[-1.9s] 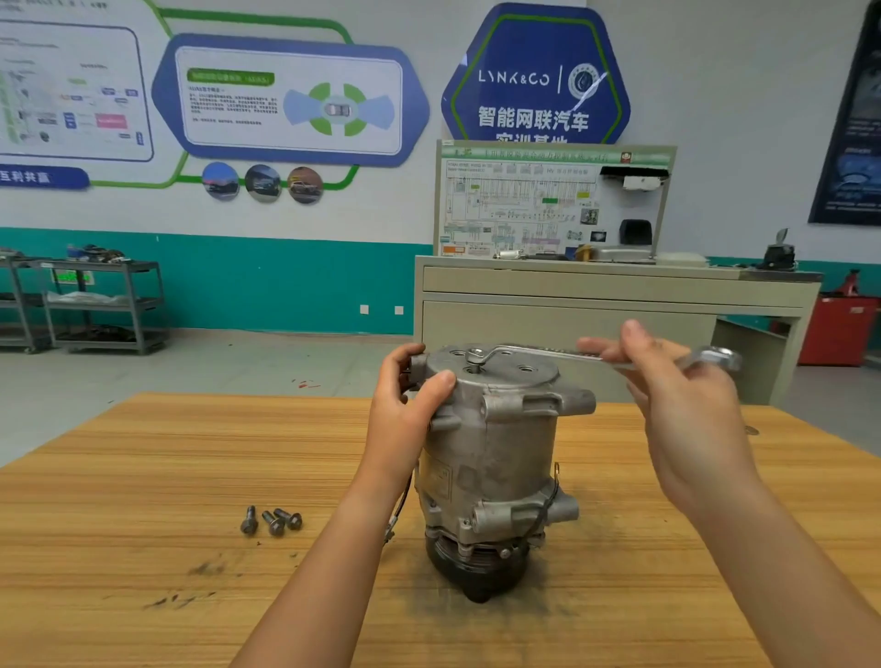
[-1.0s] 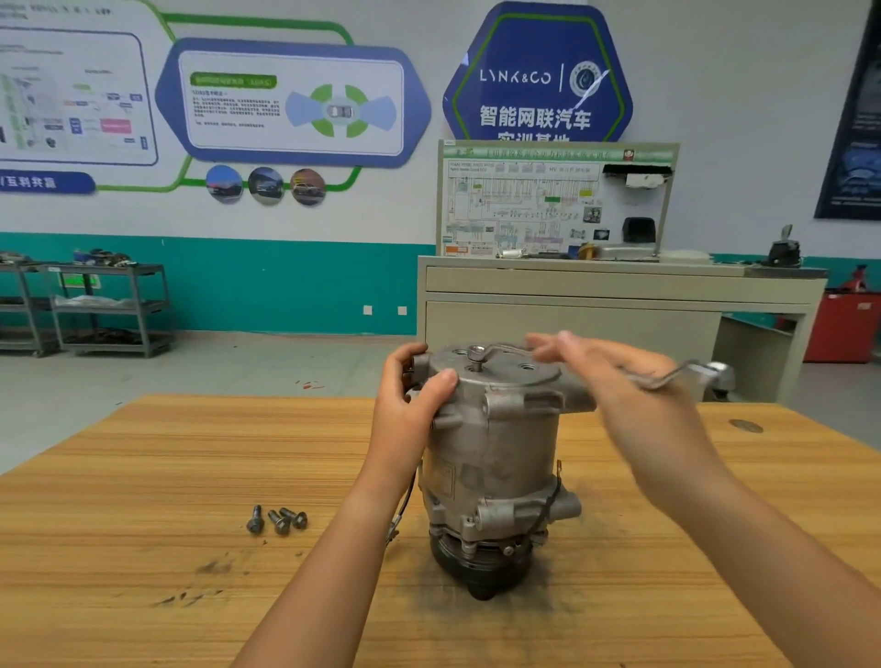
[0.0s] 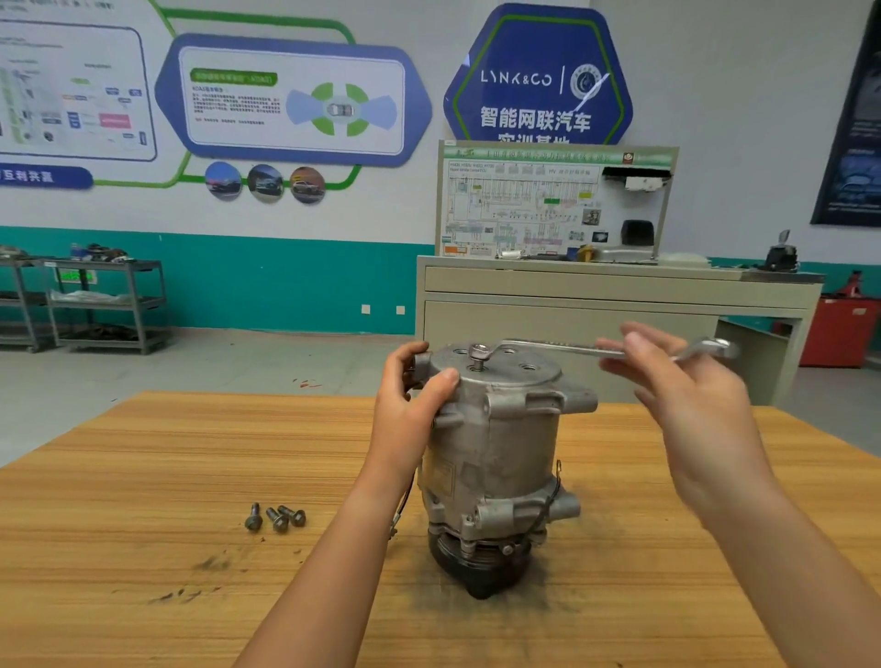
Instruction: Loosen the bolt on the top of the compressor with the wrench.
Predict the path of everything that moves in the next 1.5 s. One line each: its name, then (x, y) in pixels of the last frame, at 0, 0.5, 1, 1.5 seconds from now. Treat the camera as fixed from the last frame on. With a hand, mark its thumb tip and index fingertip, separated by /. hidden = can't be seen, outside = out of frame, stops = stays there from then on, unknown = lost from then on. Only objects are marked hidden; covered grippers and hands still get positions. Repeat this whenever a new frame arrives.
silver offset ring wrench: (595, 351) (405, 304) (598, 356) (425, 304)
right hand: (622, 330)/(610, 320) (383, 326)/(395, 321) (593, 324)/(579, 317) (424, 314)/(427, 313)

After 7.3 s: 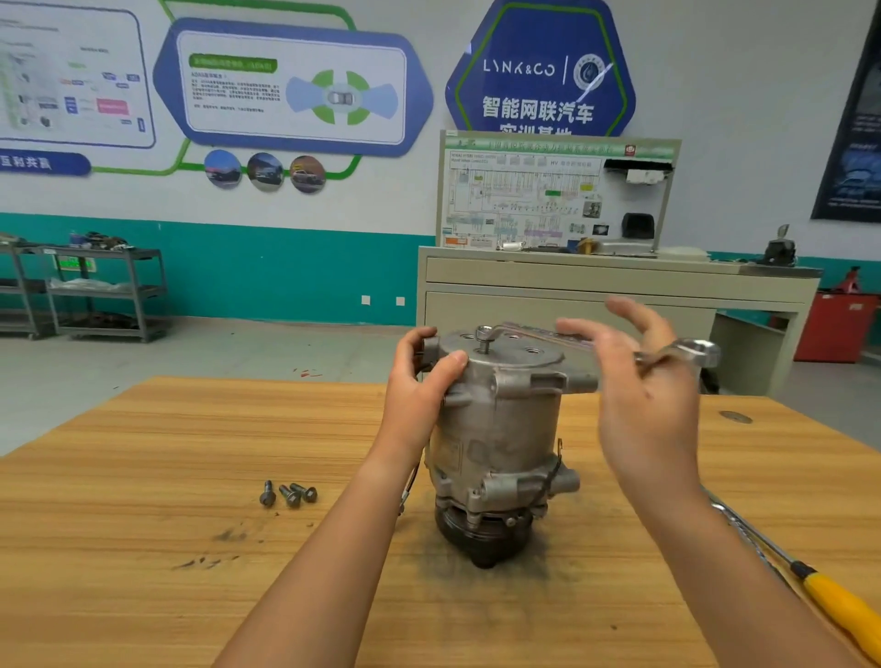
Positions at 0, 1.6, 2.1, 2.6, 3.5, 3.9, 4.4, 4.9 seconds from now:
silver offset ring wrench: (585, 344) (552, 314) (419, 297) (545, 370) (400, 319) (596, 348) (617, 321) (678, 326)
left hand: (464, 354)/(449, 329) (455, 351)/(443, 328) (456, 349)/(447, 322) (447, 348)/(435, 322) (448, 350)/(445, 326) (460, 353)/(444, 326) (460, 352)/(446, 324) (489, 337)/(507, 320)
right hand: (592, 317)/(569, 306) (557, 306)/(562, 318) (415, 320)/(417, 316) (474, 364)/(471, 347) (419, 312)/(411, 329) (492, 317)/(480, 310) (538, 290)/(543, 290) (620, 294)/(622, 298)

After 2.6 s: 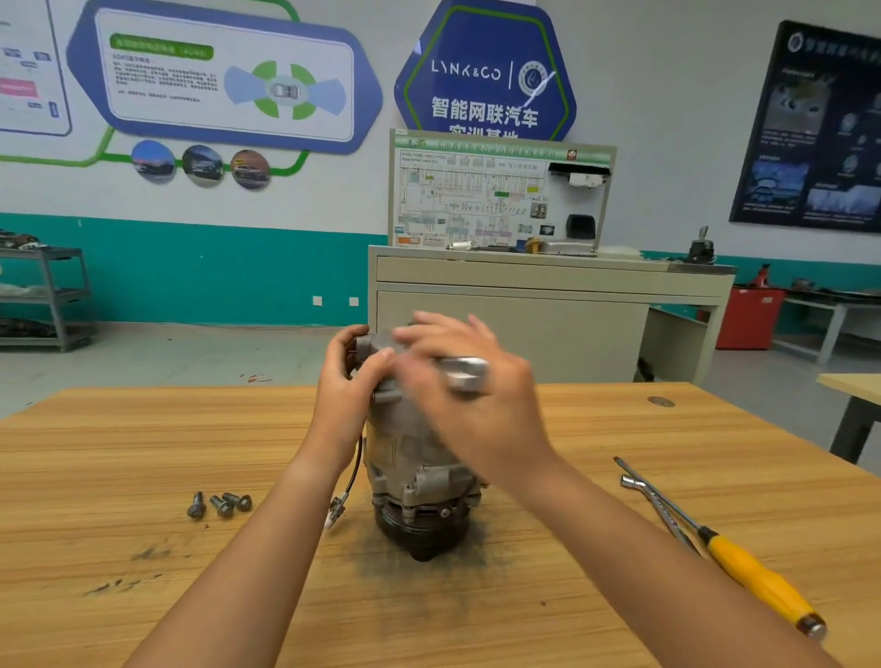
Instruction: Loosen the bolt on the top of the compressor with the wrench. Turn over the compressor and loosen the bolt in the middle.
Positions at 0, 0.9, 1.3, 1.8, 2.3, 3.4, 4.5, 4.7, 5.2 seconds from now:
gray metal compressor with black pulley: (421, 446) (426, 438) stops
silver offset ring wrench: (443, 362) (319, 317) (506, 341) (523, 315) (583, 319) (568, 353) (611, 520) (614, 530) (617, 529)
dark steel bolt: hidden hidden (414, 338) (415, 338) hidden (153, 526) (176, 516) stops
left hand: (379, 346)/(368, 321) (380, 348)/(376, 324) (390, 350)/(375, 324) (389, 349)/(376, 322) (418, 334)/(436, 316) (166, 529)/(182, 519) (381, 340)/(390, 329) (379, 338)/(392, 329) (371, 336)/(365, 311)
right hand: (391, 360)/(389, 344) (348, 311)/(342, 328) (417, 314)/(407, 307) (460, 287)/(466, 287) (539, 290)/(540, 293) (520, 318)/(524, 318) (602, 506)/(575, 494) (610, 514)/(568, 493) (484, 459)/(505, 448)

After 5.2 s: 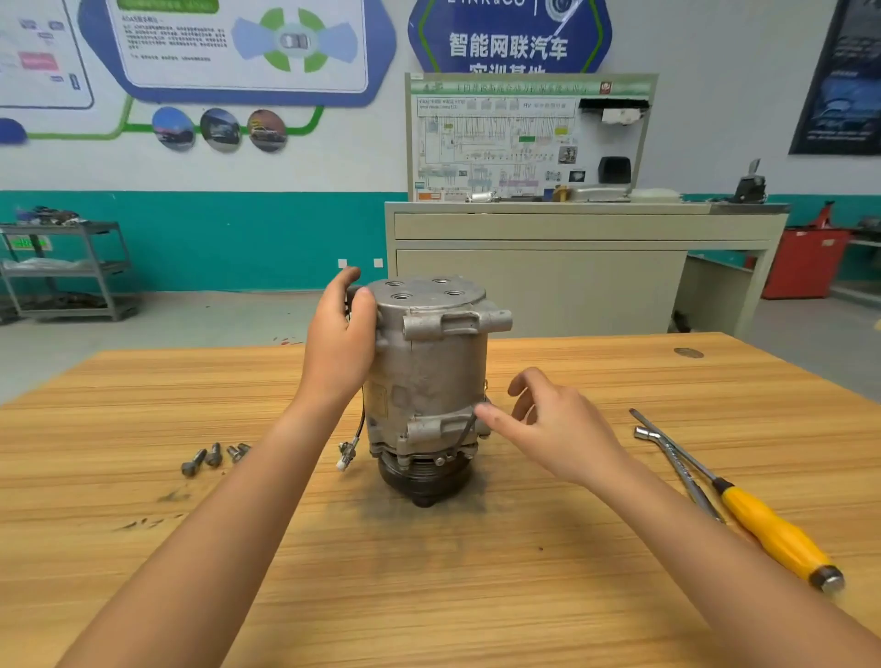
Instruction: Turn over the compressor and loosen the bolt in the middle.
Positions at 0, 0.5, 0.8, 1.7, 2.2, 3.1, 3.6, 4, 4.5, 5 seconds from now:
gray metal compressor with black pulley: (427, 386) (423, 386) (423, 387) (423, 392) (421, 441) (417, 439) (416, 433) (419, 425) (420, 411) (420, 394)
left hand: (361, 286)/(356, 261) (353, 281)/(378, 268) (355, 392)/(332, 361) (407, 442)/(384, 361) (410, 511)/(375, 397) (420, 518)/(358, 361) (417, 488)/(359, 348) (420, 455)/(373, 333) (420, 426)/(370, 321) (425, 391)/(366, 314)
right hand: (477, 408)/(504, 399) (443, 431)/(490, 445) (448, 457)/(485, 345) (428, 457)/(480, 341) (436, 540)/(493, 364) (423, 533)/(503, 352) (425, 518)/(505, 342) (420, 472)/(496, 327) (428, 422)/(481, 324) (433, 395)/(473, 311)

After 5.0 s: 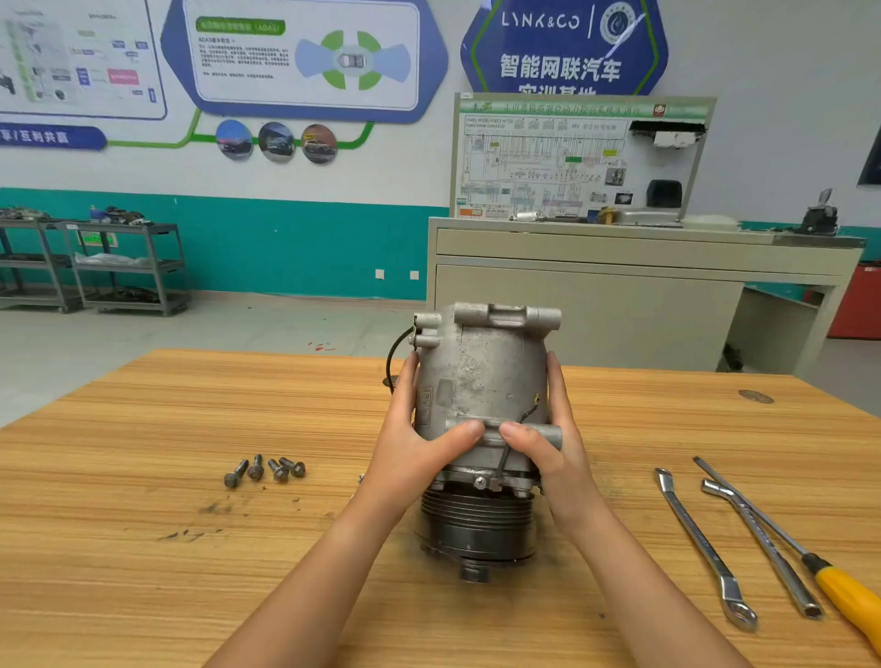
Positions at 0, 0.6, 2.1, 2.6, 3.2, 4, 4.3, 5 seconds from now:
gray metal compressor with black pulley: (480, 431) (475, 415) (474, 425) (473, 425) (474, 424) (469, 433) (475, 445) (510, 469)
left hand: (488, 429)/(428, 340) (483, 388)/(446, 348) (426, 403)/(434, 410) (429, 430)/(424, 402) (427, 430)/(423, 391) (419, 435)/(420, 391) (420, 435)/(419, 390) (441, 388)/(462, 409)
right hand: (496, 434)/(538, 343) (493, 398)/(518, 339) (529, 407)/(516, 388) (525, 431)/(524, 383) (522, 428)/(516, 387) (521, 433)/(519, 389) (525, 444)/(524, 404) (566, 421)/(538, 406)

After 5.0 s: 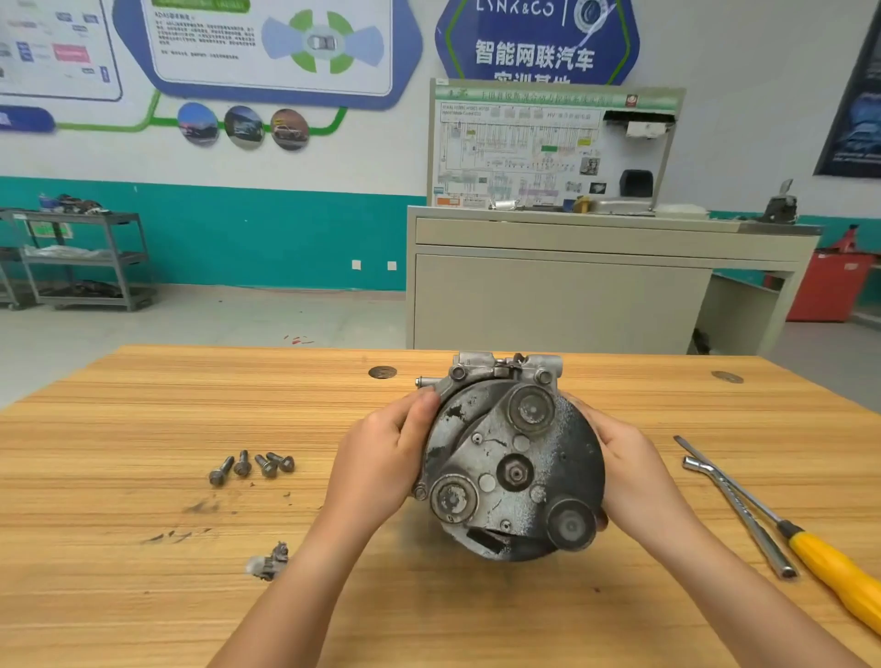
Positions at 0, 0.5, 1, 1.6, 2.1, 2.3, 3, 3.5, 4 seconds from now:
gray metal compressor with black pulley: (507, 455) (513, 445) (490, 424) (490, 426) (486, 422) (486, 427) (493, 433) (471, 425) (468, 422)
silver offset ring wrench: (678, 505) (678, 505) (678, 505) (678, 505) (695, 500) (692, 473) (691, 424) (647, 426) (612, 341)
left hand: (438, 376)/(457, 397) (427, 388)/(423, 442) (436, 350)/(444, 407) (431, 354)/(435, 355) (435, 363)/(435, 355) (435, 373)/(412, 354) (526, 433)/(413, 365) (469, 414)/(409, 348) (446, 451)/(407, 372)
right hand: (561, 405)/(532, 391) (586, 403)/(598, 462) (551, 354)/(533, 400) (572, 384)/(565, 454) (691, 488)/(683, 508) (681, 467)/(653, 463) (627, 403)/(615, 414) (608, 426)/(578, 382) (600, 345)/(599, 340)

